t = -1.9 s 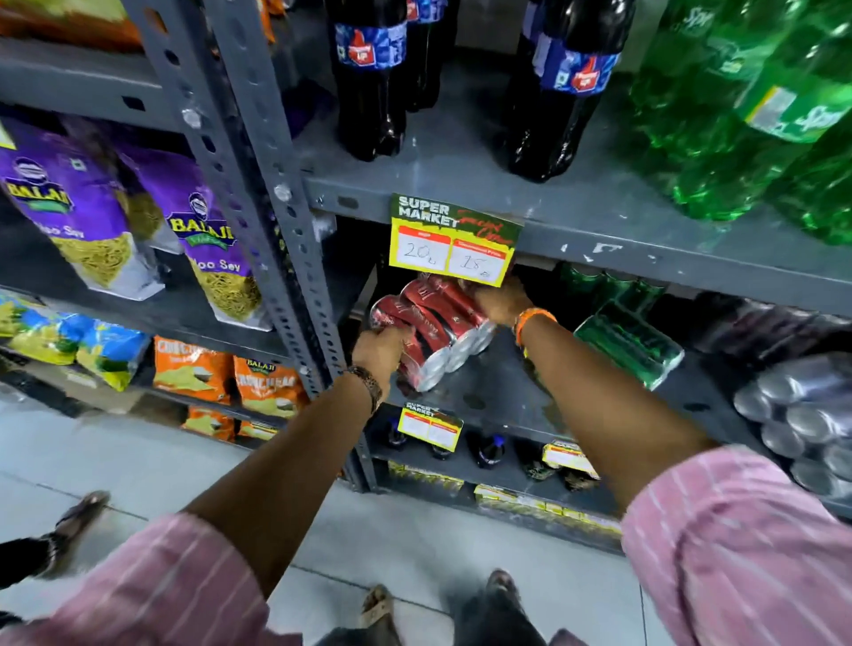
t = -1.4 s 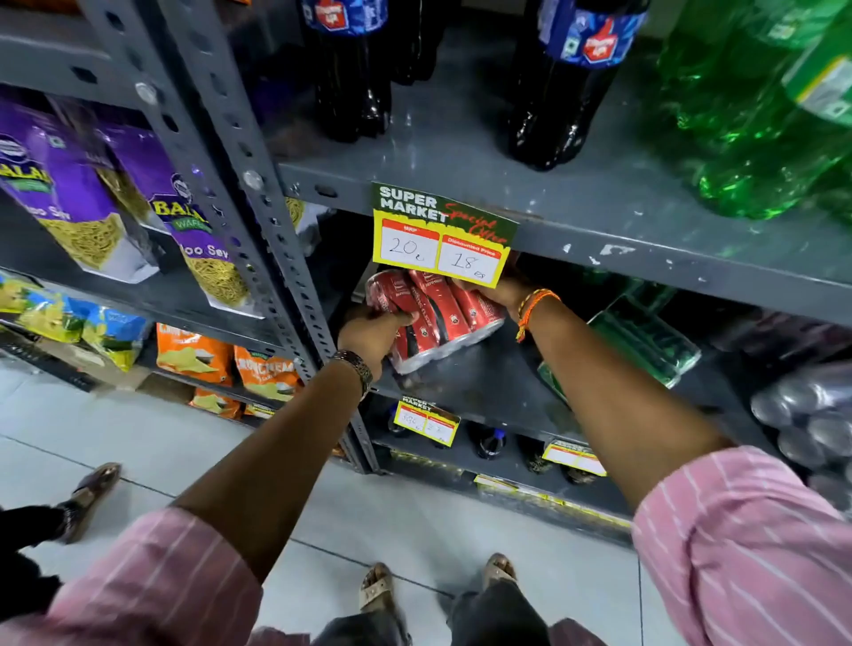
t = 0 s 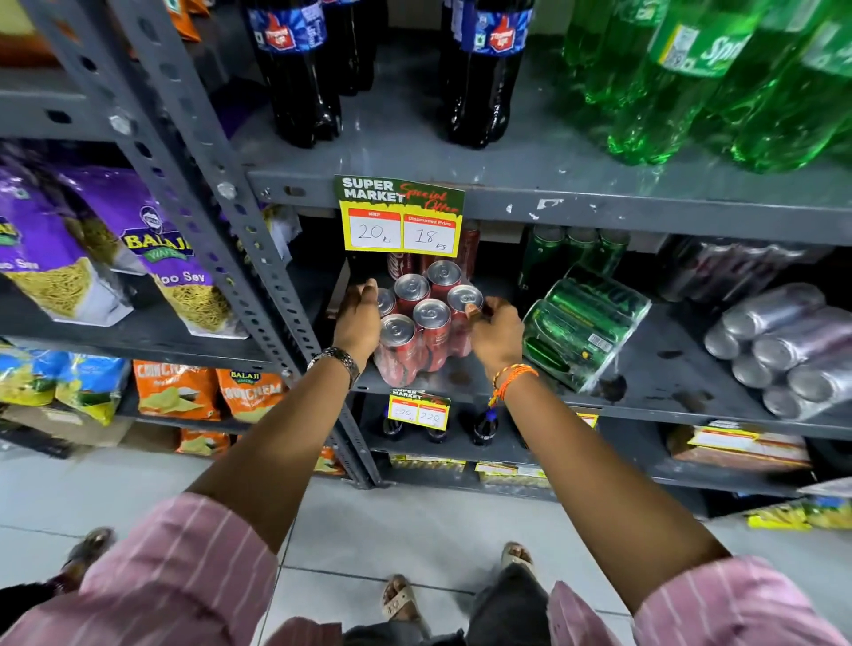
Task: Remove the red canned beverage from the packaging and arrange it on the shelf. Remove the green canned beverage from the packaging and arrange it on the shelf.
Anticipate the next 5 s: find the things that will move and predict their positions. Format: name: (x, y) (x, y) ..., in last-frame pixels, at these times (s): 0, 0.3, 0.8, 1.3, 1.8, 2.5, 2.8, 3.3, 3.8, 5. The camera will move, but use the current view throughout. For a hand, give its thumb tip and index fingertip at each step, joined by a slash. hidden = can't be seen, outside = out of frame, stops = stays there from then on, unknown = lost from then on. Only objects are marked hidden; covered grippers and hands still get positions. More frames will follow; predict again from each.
red Coca-Cola can six-pack: (426, 320) (425, 323) (423, 324) (429, 323) (420, 325) (396, 325) stops
green Sprite can six-pack: (583, 328) (583, 328) (583, 328) (583, 328) (583, 328) (600, 328) (611, 325) (624, 332) (642, 325) (630, 331)
left hand: (374, 277)/(377, 289) (393, 319)/(387, 318) (385, 266)/(392, 265) (389, 279)/(396, 278) (375, 317)/(360, 315) (531, 327)/(482, 290) (573, 335)/(556, 345) (578, 325)/(559, 338) (605, 350)/(552, 324) (604, 340)/(588, 331)
right hand: (474, 311)/(471, 308) (467, 285)/(465, 279) (446, 322)/(457, 311) (453, 342)/(471, 307) (474, 308)/(469, 287) (589, 273)/(590, 263) (594, 279)/(601, 283) (603, 300)/(602, 295) (644, 338)/(656, 318) (637, 299)/(627, 298)

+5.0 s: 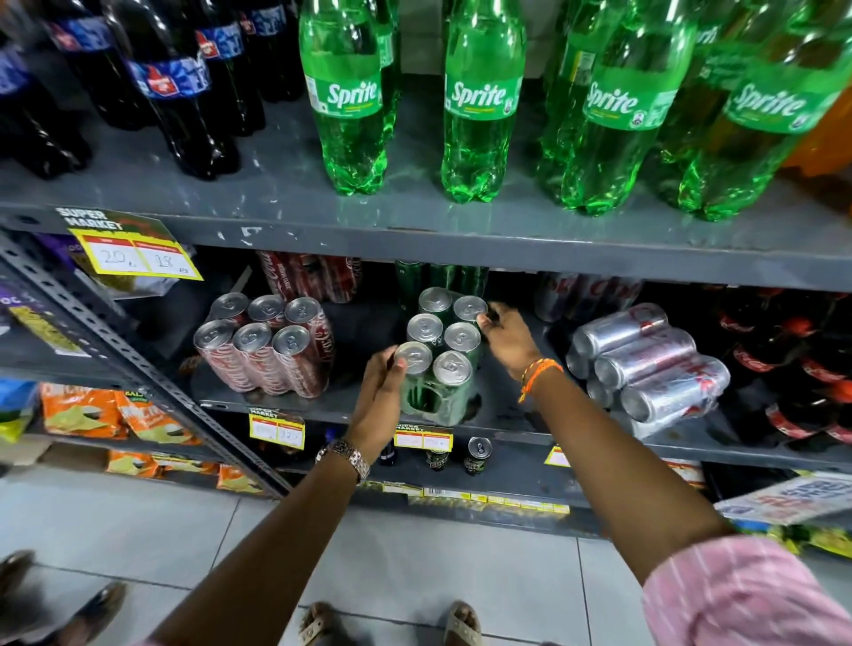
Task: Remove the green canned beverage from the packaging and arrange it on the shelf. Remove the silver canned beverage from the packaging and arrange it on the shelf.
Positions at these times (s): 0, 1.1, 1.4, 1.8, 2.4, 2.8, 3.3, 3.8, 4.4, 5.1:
green Sprite can six-pack: (442, 350) (433, 349) (424, 354) stops
silver Diet Coke can six-pack: (646, 368) (646, 368) (646, 368) (646, 368) (646, 368) (635, 370) (618, 377) (608, 352) (608, 362) (611, 366)
left hand: (406, 359)/(411, 350) (393, 283)/(408, 295) (357, 321)/(375, 325) (369, 343)/(380, 338) (475, 318)/(480, 300) (637, 329)/(601, 313) (634, 344)/(608, 354) (599, 351)/(578, 342) (599, 399)/(568, 365) (606, 332)/(607, 342)
right hand: (477, 319)/(476, 318) (464, 371)/(480, 342) (480, 344)/(479, 322) (479, 340)/(472, 322) (657, 374)/(677, 366) (681, 373)/(676, 405) (667, 362)/(671, 379) (650, 354)/(679, 325) (656, 398)/(688, 349) (678, 364)/(681, 339)

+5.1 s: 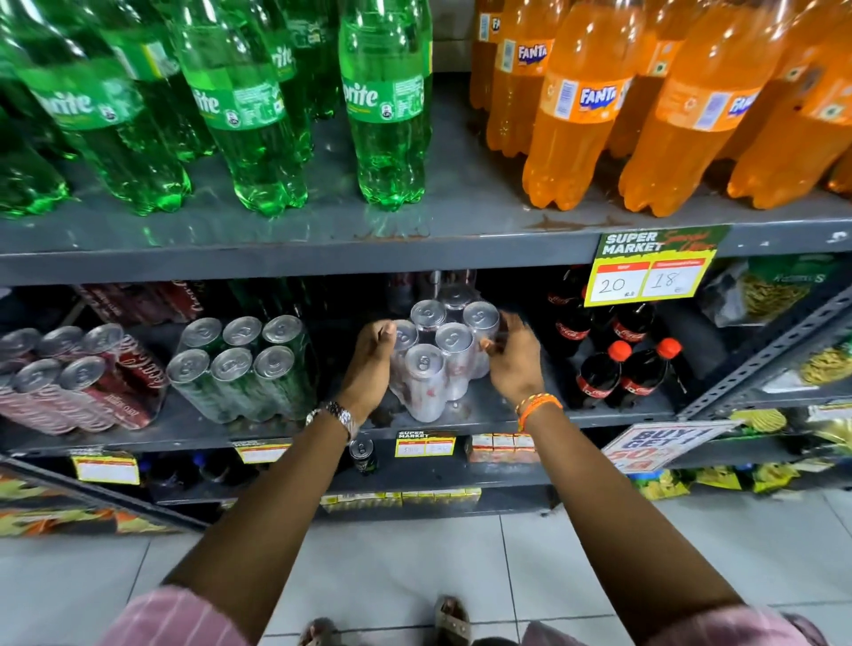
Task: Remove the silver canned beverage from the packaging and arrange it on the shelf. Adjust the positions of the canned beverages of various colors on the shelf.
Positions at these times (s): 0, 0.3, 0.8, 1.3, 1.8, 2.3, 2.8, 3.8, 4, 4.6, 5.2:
left hand: (394, 324)/(409, 332) (392, 339)/(401, 342) (420, 263)/(417, 273) (412, 270)/(410, 269) (380, 346)/(387, 348) (423, 391)/(397, 361) (426, 405)/(398, 379) (389, 410)/(357, 369) (270, 418)/(257, 394) (213, 411)/(197, 379) (217, 417)/(202, 388)
right hand: (485, 344)/(491, 320) (489, 323)/(486, 303) (437, 385)/(463, 353) (475, 380)/(486, 346) (504, 333)/(506, 327) (462, 384)/(482, 361) (476, 394)/(489, 375) (457, 397)/(506, 358) (395, 402)/(418, 379) (257, 401)/(287, 374) (257, 404)/(293, 375)

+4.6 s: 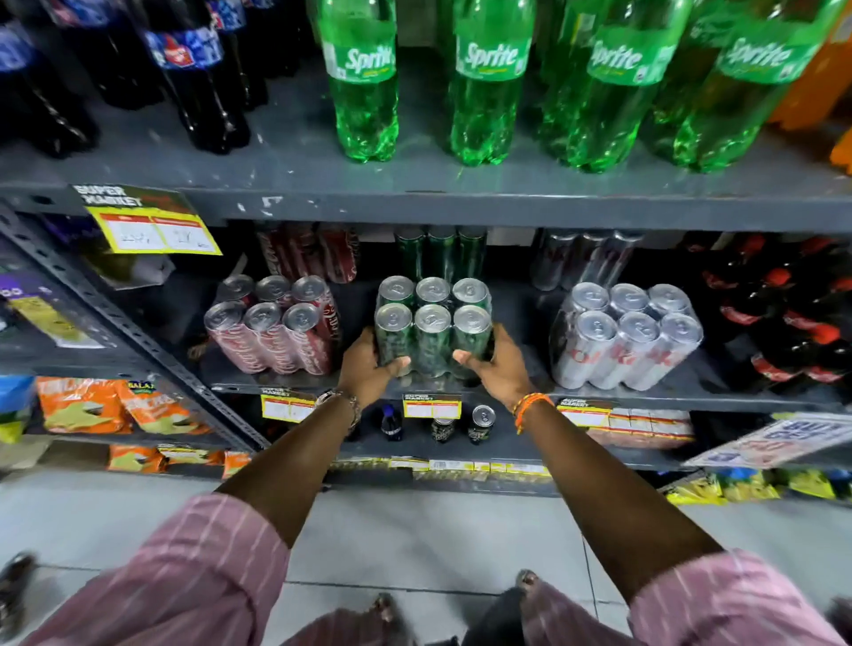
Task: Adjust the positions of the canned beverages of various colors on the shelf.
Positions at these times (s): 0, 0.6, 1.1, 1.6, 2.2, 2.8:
left hand: (409, 362)/(387, 332) (411, 368)/(390, 341) (406, 368)/(380, 339) (253, 370)/(227, 337) (230, 364)/(217, 337) (228, 365)/(217, 342)
right hand: (453, 355)/(474, 333) (456, 358)/(476, 335) (458, 365)/(491, 331) (309, 364)/(326, 324) (309, 357)/(315, 341) (303, 358)/(314, 341)

